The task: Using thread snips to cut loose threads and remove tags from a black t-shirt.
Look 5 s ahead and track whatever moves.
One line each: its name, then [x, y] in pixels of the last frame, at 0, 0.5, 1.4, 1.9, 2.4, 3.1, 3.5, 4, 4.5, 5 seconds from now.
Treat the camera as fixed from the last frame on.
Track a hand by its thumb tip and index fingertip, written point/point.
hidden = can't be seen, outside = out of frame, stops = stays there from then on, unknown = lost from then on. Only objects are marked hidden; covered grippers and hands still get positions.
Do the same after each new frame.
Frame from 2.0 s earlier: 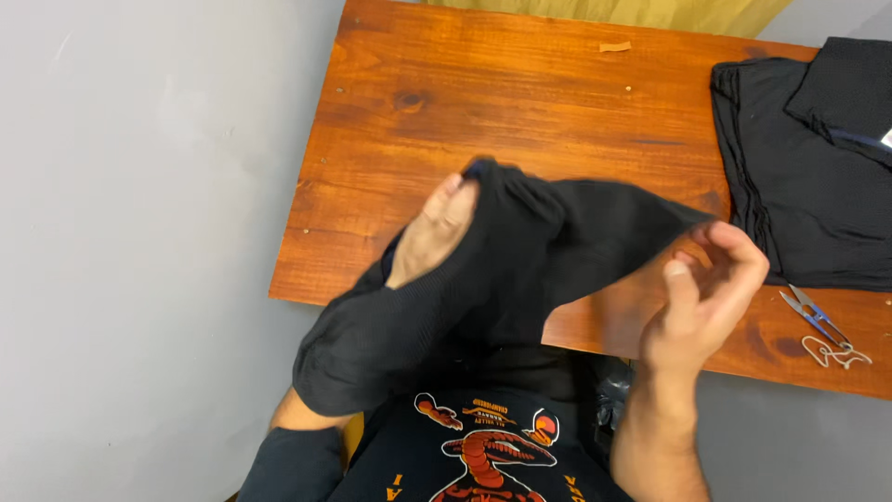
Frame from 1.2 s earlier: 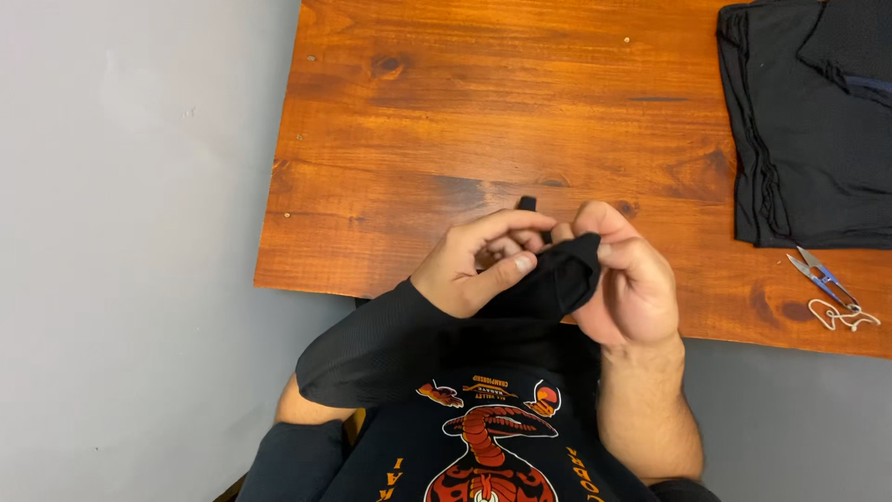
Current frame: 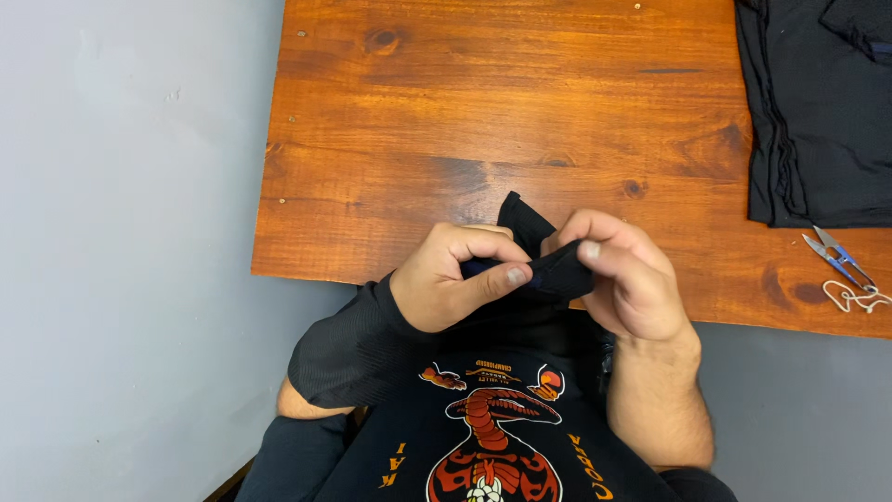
black ribbed t-shirt: [481, 318] [482, 320] [466, 345] [474, 293] [461, 292] [396, 302] [500, 139] [479, 163] [475, 206] [476, 225]
left hand: [533, 273]/[538, 287] [532, 296]/[537, 288] [506, 286]/[540, 298] [446, 267]/[404, 216] [449, 225]/[447, 229] [349, 255]/[358, 241] [320, 250]/[331, 257] [293, 286]/[301, 313] [460, 348]/[423, 308] [256, 162]/[284, 132]
right hand: [581, 256]/[558, 260] [618, 229]/[593, 264] [532, 264]/[526, 261] [696, 194]/[679, 197] [621, 250]/[609, 266] [647, 369]/[628, 355] unknown

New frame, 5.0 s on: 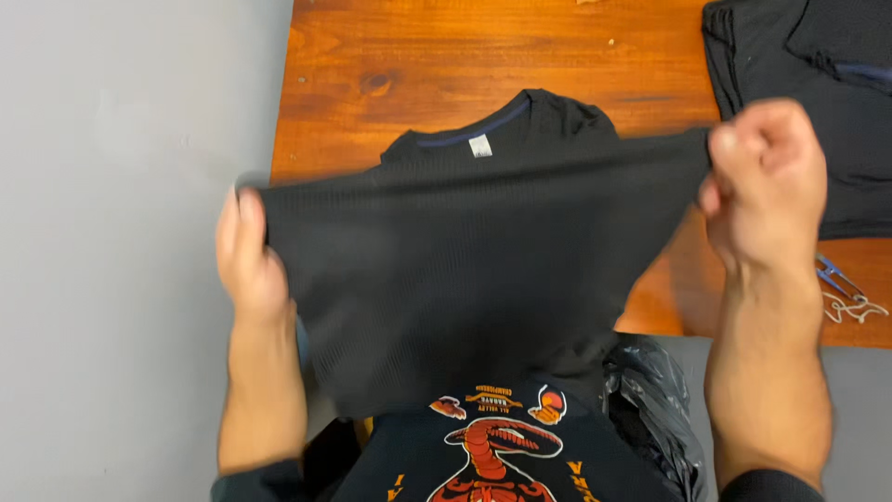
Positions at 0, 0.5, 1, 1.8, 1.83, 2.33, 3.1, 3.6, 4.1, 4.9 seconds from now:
black ribbed t-shirt: [467, 251] [462, 214] [457, 201] [458, 203] [458, 203] [463, 195] [473, 196] [468, 190] [468, 190] [464, 196]
blue thread snips with white string: [833, 276] [833, 276] [833, 276] [833, 276] [833, 276] [827, 279] [820, 281] [830, 288] [839, 294] [544, 267]
left hand: [248, 199]/[276, 170] [393, 298]/[378, 248] [372, 248]/[364, 209] [346, 274]/[357, 269] [320, 269]/[331, 262] [226, 210]/[217, 209] [337, 298]/[340, 297] [515, 405]/[504, 389] [487, 383]/[486, 373] [500, 341]/[496, 338]
right hand: [717, 136]/[743, 142] [567, 280]/[582, 275] [684, 198]/[689, 197] [657, 229]/[653, 220] [676, 223]/[670, 218] [725, 194]/[722, 165] [812, 329]/[817, 294] unknown

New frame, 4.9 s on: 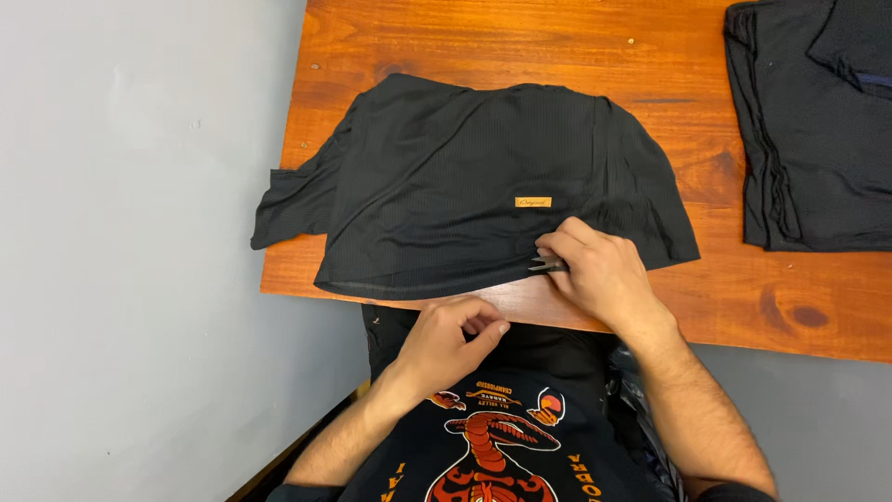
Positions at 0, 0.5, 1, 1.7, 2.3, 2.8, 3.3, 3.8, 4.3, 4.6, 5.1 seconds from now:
black ribbed t-shirt: [477, 188] [468, 189] [455, 180] [471, 171] stops
blue thread snips with white string: [555, 264] [580, 298] [635, 190] [592, 205] [595, 205] [589, 208] [586, 203] [582, 198] [585, 202] stops
left hand: [507, 335]/[503, 332] [507, 256]/[518, 242] [541, 186]/[547, 166] [543, 207]/[552, 205] [543, 216]/[542, 206] [543, 210]/[538, 221] [549, 212]/[531, 215] [542, 196]/[546, 199] [543, 198]/[551, 201] [544, 198]/[551, 204] [542, 201]/[545, 199]
right hand: [555, 266]/[546, 256] [539, 290]/[536, 290] [585, 198]/[613, 154] [549, 224]/[584, 197] [552, 220]/[582, 199] [545, 223]/[577, 204] [561, 199]/[565, 202] [558, 204]/[576, 194] stops

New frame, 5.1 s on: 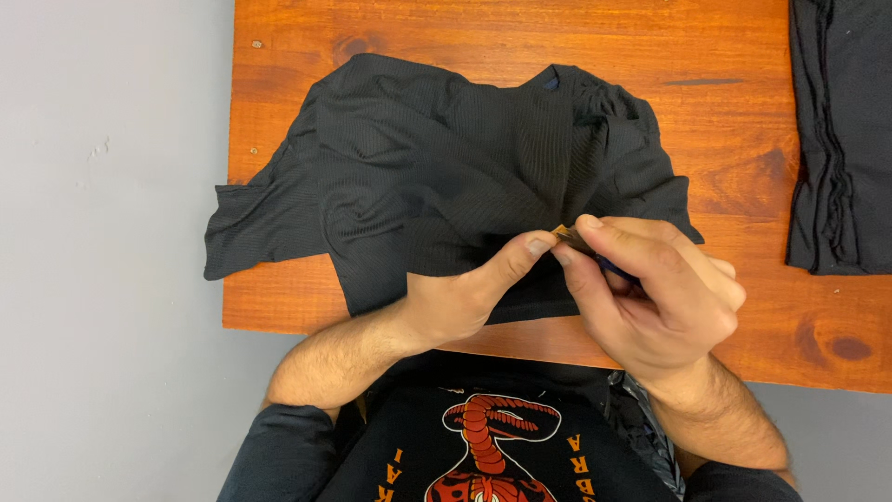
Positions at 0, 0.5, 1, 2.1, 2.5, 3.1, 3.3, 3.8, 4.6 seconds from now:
blue thread snips with white string: [602, 259] [597, 259] hidden [601, 259] [597, 258] [564, 237] [572, 244] [598, 264] [597, 263]
left hand: [544, 240]/[548, 231] [539, 241]/[541, 249] [544, 247]/[549, 231] [540, 234]/[546, 241] [543, 240]/[551, 229] [540, 241]/[545, 226] [536, 238]/[546, 232] stops
right hand: [566, 238]/[591, 234] [548, 251]/[583, 236] [575, 227]/[565, 238] [561, 240]/[590, 234] [560, 234]/[583, 229] [561, 233]/[574, 225] [564, 227]/[566, 235] [560, 239]/[581, 234] [556, 242]/[583, 236]

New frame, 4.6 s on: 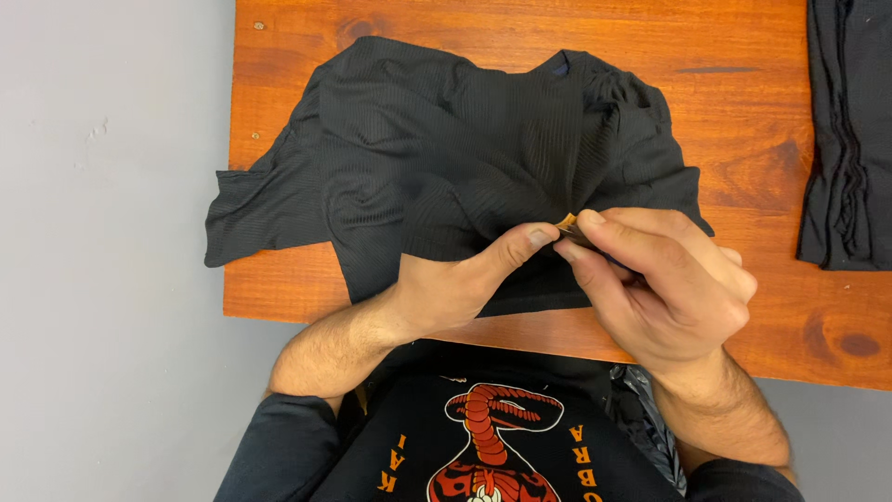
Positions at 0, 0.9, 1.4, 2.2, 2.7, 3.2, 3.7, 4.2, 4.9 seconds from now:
blue thread snips with white string: [606, 255] [609, 257] [606, 259] [575, 245] [583, 249] [592, 253] [584, 252] [617, 233] [645, 242]
left hand: [548, 234]/[559, 229] [550, 226]/[539, 258] [551, 233]/[526, 271] [553, 245]/[553, 237] [555, 260]/[573, 236] [556, 249]/[558, 249] [556, 251]/[559, 257] [521, 207]/[525, 223] [557, 242]/[558, 234]
right hand: [564, 233]/[592, 227] [563, 244]/[595, 230] [558, 246]/[592, 234] [568, 248]/[585, 237] [577, 241]/[578, 252] [567, 254]/[598, 241] [571, 250]/[592, 244] [555, 244]/[587, 199] [578, 238]/[638, 190]

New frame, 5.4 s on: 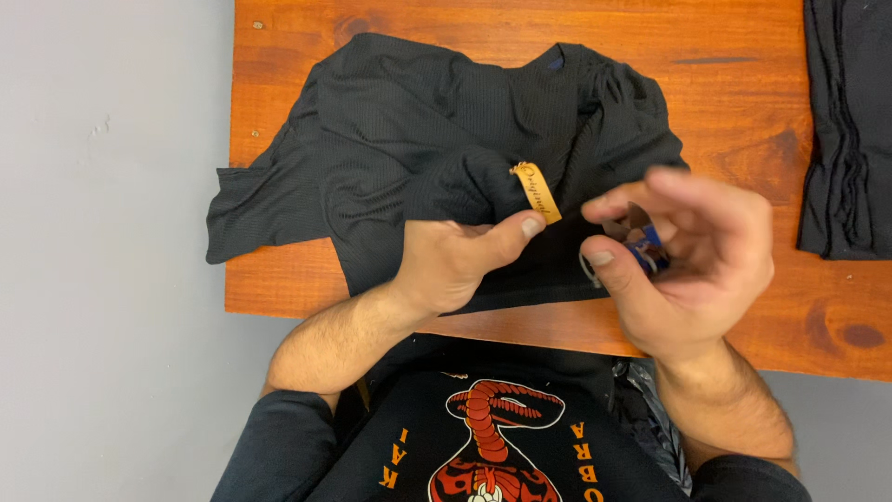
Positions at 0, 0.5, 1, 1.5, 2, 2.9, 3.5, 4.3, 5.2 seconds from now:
blue thread snips with white string: [641, 244] [611, 257] [616, 254] [622, 246] [612, 248] [608, 251] [605, 251] [606, 251] [608, 271]
left hand: [541, 218]/[524, 219] [548, 234]/[528, 235] [547, 234]/[558, 225] [548, 233]/[545, 232] [537, 226]/[542, 223] [539, 230]/[548, 227] [541, 225]/[545, 223] [535, 232]/[548, 230] [547, 226]/[542, 225]
right hand: [592, 246]/[668, 192] [552, 248]/[589, 232] [560, 248]/[592, 231] [569, 245]/[630, 201] [559, 238]/[588, 214] [556, 239]/[580, 219] [553, 242]/[583, 221] [555, 243]/[583, 221] [572, 218]/[572, 222]

